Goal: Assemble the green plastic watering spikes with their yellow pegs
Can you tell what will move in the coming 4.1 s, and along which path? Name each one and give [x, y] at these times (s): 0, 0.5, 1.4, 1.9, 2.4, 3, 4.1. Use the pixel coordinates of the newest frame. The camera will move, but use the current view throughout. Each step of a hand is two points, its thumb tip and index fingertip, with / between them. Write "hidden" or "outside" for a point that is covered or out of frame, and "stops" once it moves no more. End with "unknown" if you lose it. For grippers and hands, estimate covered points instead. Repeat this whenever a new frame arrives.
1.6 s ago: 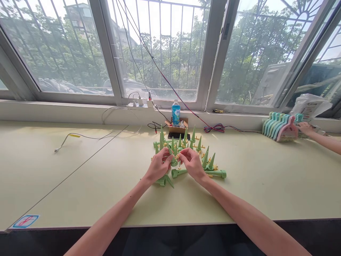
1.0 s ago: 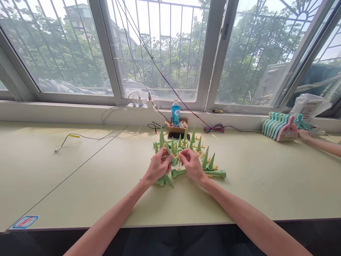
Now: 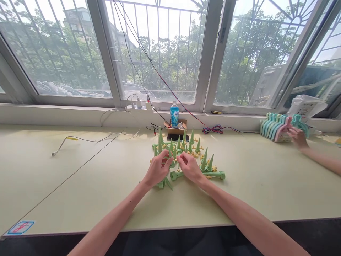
green watering spike with side peg: [171, 158] [174, 155] [178, 153] [180, 153] [176, 154] [175, 154] [174, 152]
small yellow peg: [176, 159] [178, 157] [183, 155] [185, 155] [182, 155] [180, 156] [180, 156]
green watering spike: [178, 175] [178, 175] [178, 174] [177, 168] [155, 163] [160, 161] [150, 164]
left hand: [174, 158]/[172, 159] [175, 160]/[175, 160] [179, 177]/[174, 173] [176, 171]/[175, 169] [151, 164]/[149, 165] [156, 161]/[153, 165] [175, 160]/[172, 162]
right hand: [177, 156]/[181, 163] [178, 156]/[185, 165] [185, 150]/[190, 162] [189, 149]/[190, 160] [186, 151]/[189, 162] [183, 151]/[186, 162] [181, 152]/[184, 163]

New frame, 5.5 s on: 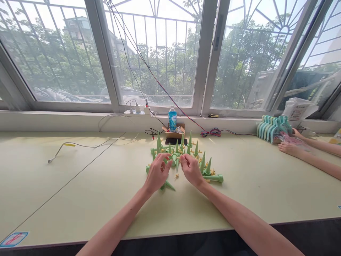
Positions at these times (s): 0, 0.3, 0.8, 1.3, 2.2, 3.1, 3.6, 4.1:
green watering spike with side peg: [174, 159] [173, 163] [175, 167] [173, 160] [175, 163] [174, 160] [173, 160] [175, 167]
left hand: [172, 161]/[172, 158] [171, 160]/[172, 157] [174, 165]/[174, 158] [167, 157]/[170, 170] [172, 161]/[171, 173] [174, 165]/[178, 160] [170, 158]/[171, 158] [174, 163]/[173, 158]

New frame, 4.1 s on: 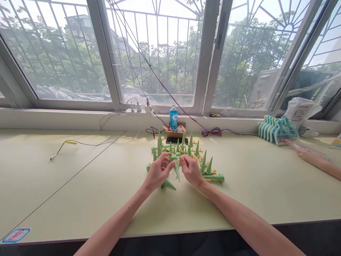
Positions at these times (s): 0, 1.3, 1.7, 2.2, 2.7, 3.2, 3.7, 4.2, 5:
green watering spike with side peg: [175, 166] [171, 160] [174, 162] [175, 158] [175, 159] [173, 161] [176, 167] [175, 163] [172, 161]
left hand: [175, 162]/[174, 157] [168, 155]/[173, 175] [172, 158]/[170, 174] [177, 167]/[177, 163] [176, 165]/[178, 159] [172, 158]/[174, 157] [175, 163]/[174, 157] [176, 165]/[175, 157] [170, 156]/[170, 175]

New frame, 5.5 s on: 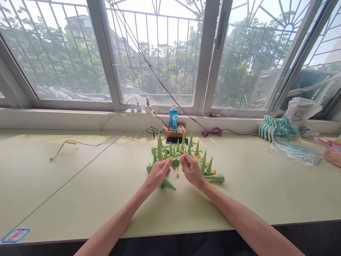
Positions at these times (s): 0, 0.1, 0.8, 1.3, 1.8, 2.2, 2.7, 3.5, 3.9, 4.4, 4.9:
left hand: [173, 159]/[169, 174] [174, 160]/[168, 173] [177, 167]/[179, 163] [173, 159]/[173, 156] [177, 164]/[175, 158] [177, 164]/[174, 157] [170, 156]/[172, 173] [177, 165]/[171, 170] [177, 164]/[176, 160] [173, 158]/[170, 174] [177, 165]/[173, 166]

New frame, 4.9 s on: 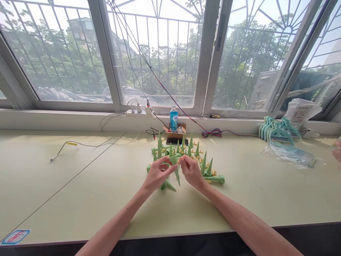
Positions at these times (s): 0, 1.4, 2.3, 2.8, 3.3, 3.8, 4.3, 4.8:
green watering spike with side peg: [175, 167] [174, 163] [175, 162] [175, 164] [175, 164] [176, 159] [175, 164] [175, 161]
left hand: [178, 166]/[173, 167] [173, 161]/[166, 177] [171, 159]/[171, 174] [176, 163]/[171, 177] [178, 168]/[175, 161] [170, 158]/[173, 173] [176, 162]/[168, 176] [178, 169]/[177, 167]

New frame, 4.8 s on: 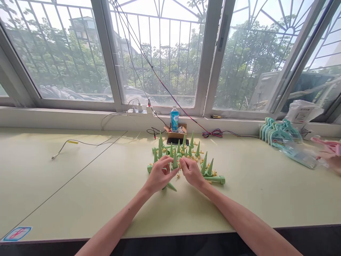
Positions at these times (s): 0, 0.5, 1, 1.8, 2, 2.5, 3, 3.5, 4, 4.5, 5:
green watering spike with side peg: [175, 161] [176, 160] [175, 164] [176, 168] [176, 168] [176, 162] stops
left hand: [179, 168]/[177, 167] [176, 162]/[175, 159] [176, 161]/[176, 160] [180, 169]/[177, 160] [180, 168]/[177, 160] [170, 158]/[173, 173] [170, 158]/[175, 176] [172, 159]/[165, 176] [177, 163]/[170, 173] [179, 168]/[180, 164] [176, 165]/[179, 160]

